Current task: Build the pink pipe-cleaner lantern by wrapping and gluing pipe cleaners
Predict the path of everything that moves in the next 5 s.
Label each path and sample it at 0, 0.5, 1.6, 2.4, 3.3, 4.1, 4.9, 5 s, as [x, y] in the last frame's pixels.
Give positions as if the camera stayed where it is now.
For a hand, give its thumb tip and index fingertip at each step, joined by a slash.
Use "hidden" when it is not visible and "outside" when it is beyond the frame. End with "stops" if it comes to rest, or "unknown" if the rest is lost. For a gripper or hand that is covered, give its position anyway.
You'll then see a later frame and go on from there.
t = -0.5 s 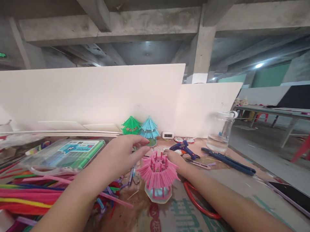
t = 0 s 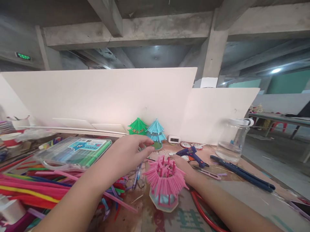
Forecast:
long pink pipe cleaner: hidden hidden [172, 137] [167, 129] [172, 115] hidden [254, 183] [255, 184]
left hand: [153, 146]/[153, 147] [154, 147]/[155, 148] [157, 141]/[160, 139] [141, 127]/[144, 129] [140, 125]/[140, 126] [172, 152]/[171, 163] [158, 158]/[163, 162] [158, 159]/[163, 162]

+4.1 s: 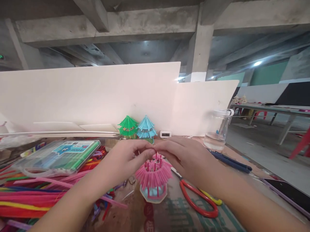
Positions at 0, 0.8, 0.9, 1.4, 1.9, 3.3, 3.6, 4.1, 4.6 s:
long pink pipe cleaner: hidden [227, 169] [227, 169] [215, 160] [221, 162] hidden hidden [207, 158] [211, 161]
left hand: [154, 148]/[155, 159] [145, 155]/[150, 159] [145, 156]/[150, 159] [145, 156]/[150, 158] [144, 156]/[149, 159] [149, 158]/[152, 159] stops
right hand: [161, 150]/[153, 151] [158, 157]/[155, 164] [158, 157]/[155, 164] [160, 160]/[156, 167] [159, 160]/[157, 167] [162, 159]/[160, 165] [161, 160]/[159, 165] [159, 162]/[158, 167] [158, 161]/[157, 167]

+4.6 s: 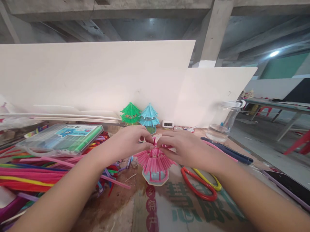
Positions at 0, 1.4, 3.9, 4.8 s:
long pink pipe cleaner: [218, 150] hidden [174, 108] [185, 133]
red and yellow scissors: [197, 180] [197, 180] hidden [206, 171]
left hand: [151, 145]/[153, 145] [159, 132]/[167, 130] [156, 120]/[152, 130] [173, 143]/[168, 153]
right hand: [161, 148]/[160, 153] [167, 130]/[166, 133] unknown

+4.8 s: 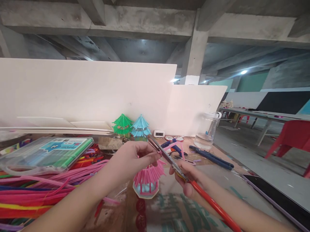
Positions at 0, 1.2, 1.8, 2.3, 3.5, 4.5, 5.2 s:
long pink pipe cleaner: [173, 144] [170, 162] stops
red and yellow scissors: [189, 180] [185, 184] stops
blue hot glue gun: [171, 146] [171, 146] [169, 146] [183, 133] [160, 156] stops
left hand: [161, 155]/[156, 164] [142, 139]/[138, 143] [137, 138]/[143, 141] [142, 150]/[143, 151] [142, 157]/[146, 158] stops
right hand: [181, 186]/[170, 178] [179, 167]/[177, 165] [170, 152]/[173, 150] [179, 138]/[179, 143] [166, 162]/[155, 149] [165, 161]/[155, 150] [165, 162]/[157, 151]

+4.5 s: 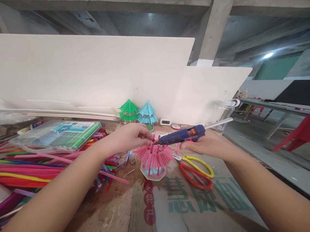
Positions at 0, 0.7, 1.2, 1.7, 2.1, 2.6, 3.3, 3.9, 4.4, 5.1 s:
blue hot glue gun: [184, 135] [184, 135] [184, 135] [191, 131] [190, 132] [189, 133] [188, 131] [189, 132] [196, 125] [175, 129]
left hand: [149, 141]/[153, 143] [149, 141]/[152, 143] [150, 142]/[152, 143] [150, 141]/[152, 142] [149, 142]/[151, 142] [149, 142]/[151, 143] [147, 141]/[152, 143] [148, 141]/[151, 142] [148, 139]/[150, 140] [145, 123]/[147, 123]
right hand: [175, 147]/[163, 135] [175, 147]/[166, 136] [175, 146]/[166, 138] [183, 141]/[179, 144] [183, 140]/[178, 140] [181, 141]/[174, 138] [179, 141]/[173, 139] [180, 141]/[174, 138] [187, 134]/[189, 143] [173, 133]/[174, 134]

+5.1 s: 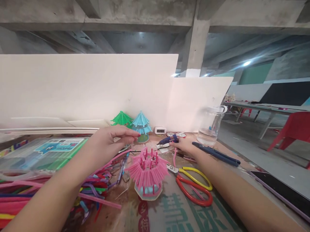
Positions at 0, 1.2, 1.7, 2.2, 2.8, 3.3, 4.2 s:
short pink pipe-cleaner piece: [136, 137] [146, 149] [146, 151] [145, 151] [147, 155] stops
left hand: [136, 139]/[138, 137] [143, 156]/[145, 148] [144, 152]/[144, 143] [141, 152]/[143, 155] [147, 168]/[151, 149] [150, 166]/[151, 148] [149, 167]/[151, 155]
right hand: [168, 143]/[170, 143] [148, 150]/[147, 155] [151, 150]/[150, 155] [149, 152]/[147, 156] [152, 153]/[153, 159] [152, 152]/[151, 157] [155, 154]/[153, 164]

